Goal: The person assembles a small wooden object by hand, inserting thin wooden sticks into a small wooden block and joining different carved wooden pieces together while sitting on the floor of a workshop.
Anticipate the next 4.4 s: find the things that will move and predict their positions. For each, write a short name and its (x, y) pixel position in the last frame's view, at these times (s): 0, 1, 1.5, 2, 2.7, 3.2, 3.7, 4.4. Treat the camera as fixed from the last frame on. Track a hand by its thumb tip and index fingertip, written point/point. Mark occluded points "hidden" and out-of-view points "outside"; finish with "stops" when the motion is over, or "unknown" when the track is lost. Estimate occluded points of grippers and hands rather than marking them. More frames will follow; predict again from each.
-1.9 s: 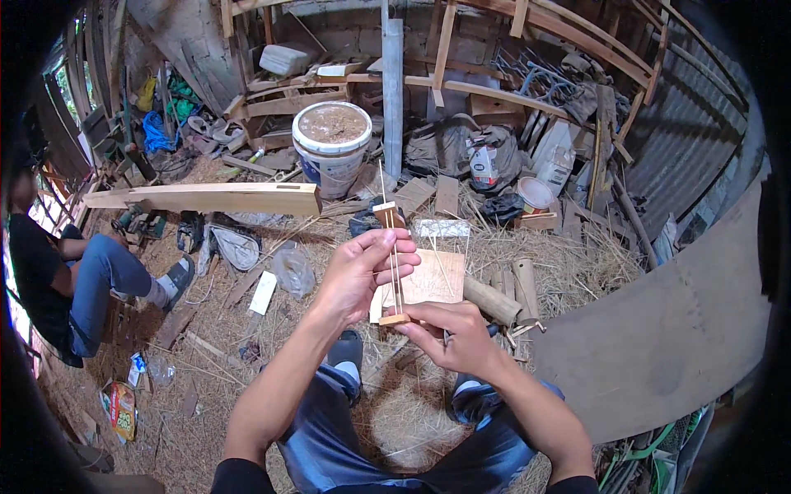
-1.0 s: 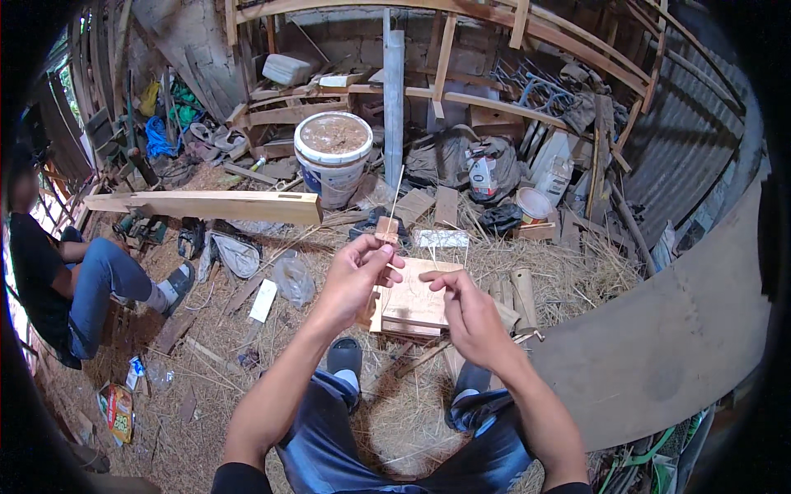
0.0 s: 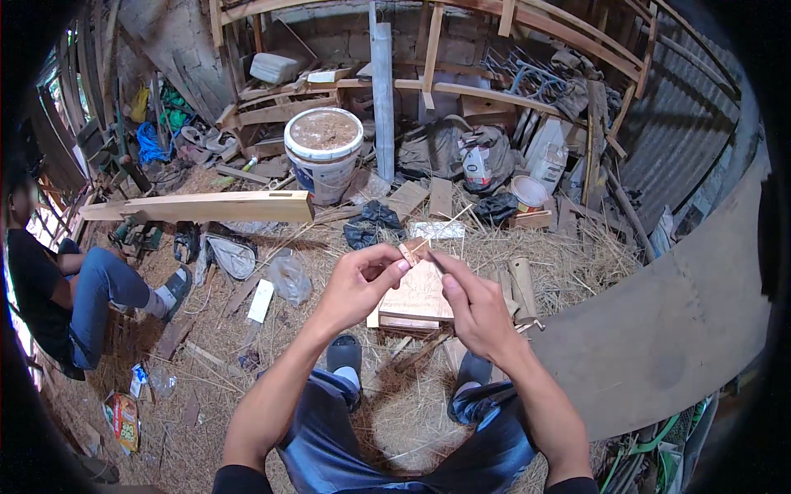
small wooden frame with thin rods: (405, 259) (411, 264) (382, 258) (373, 256) (411, 277) (414, 269) (382, 258) (369, 264)
dark metal carving knife: (440, 267) (429, 278) (459, 315) (467, 340) (429, 291) (438, 279) (482, 333) (469, 347)
thin wooden stick: (449, 222) (467, 246) (475, 250) (482, 258) (474, 262) (479, 251) (474, 239) (489, 259)
left hand: (408, 266)/(408, 270) (417, 282)/(410, 285) (424, 285)/(421, 279) (424, 289)/(423, 285) (420, 298)/(418, 301) (431, 291)/(424, 296) (425, 280)/(423, 275) (419, 291)/(422, 288)
right hand: (448, 282)/(437, 248) (437, 290)/(427, 268) (442, 276)/(440, 269) (453, 271)/(454, 275) (441, 298)/(437, 285) (446, 279)/(444, 272) (453, 280)/(437, 259) (449, 271)/(448, 274)

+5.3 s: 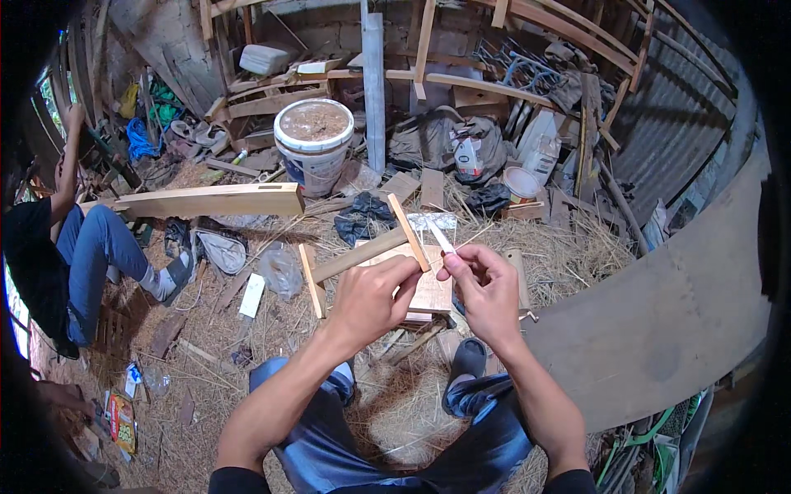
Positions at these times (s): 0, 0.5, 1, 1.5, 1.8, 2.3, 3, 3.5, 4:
small wooden frame with thin rods: (362, 253) (367, 245) (390, 230) (411, 242) (409, 251) (410, 255) (412, 252) (424, 251) (423, 257)
dark metal carving knife: (449, 251) (466, 320) (470, 237) (432, 275) (430, 284) (424, 276) (427, 290) (448, 260) (431, 270)
left hand: (416, 278)/(417, 271) (418, 276)/(416, 270) (411, 270)/(414, 264) (416, 283)/(419, 276) (417, 289)/(417, 283) (420, 288)/(420, 284) (419, 297)/(417, 294) (424, 290)/(420, 291) (418, 298)/(412, 295)
right hand: (450, 259)/(447, 261) (457, 250)/(448, 255) (467, 248)/(459, 254) (443, 280)/(439, 259) (439, 290)/(428, 251) (432, 283)/(422, 257) (435, 296)/(422, 256) (447, 270)/(432, 245) (438, 280)/(427, 252)

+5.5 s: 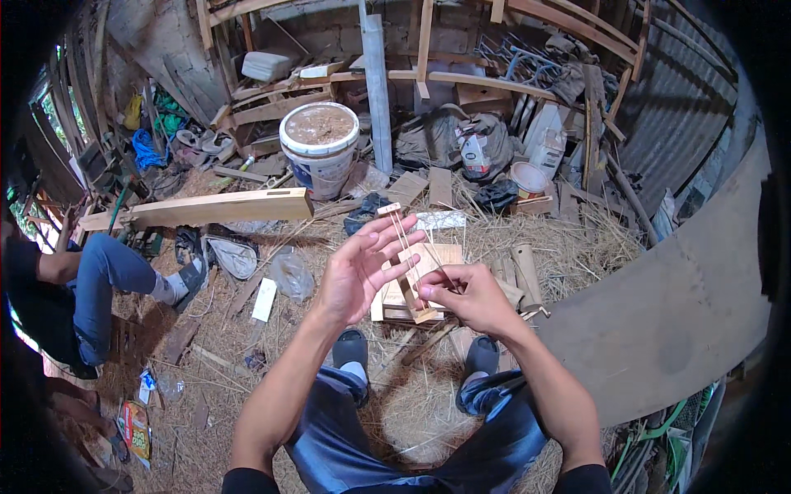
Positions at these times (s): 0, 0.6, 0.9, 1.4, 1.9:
small wooden frame with thin rods: (405, 264) (434, 265) (416, 274) (414, 283) (414, 283)
dark metal carving knife: (451, 283) (461, 268) (462, 315) (462, 318) (436, 300)
left hand: (375, 231)/(399, 216) (376, 275)/(376, 269) (380, 292)/(380, 287) (370, 293)/(370, 291) (371, 294)/(370, 292)
right hand: (425, 289)/(420, 287) (447, 273)/(449, 277) (436, 274)/(436, 279) (434, 283)/(434, 280) (416, 272)/(417, 278)

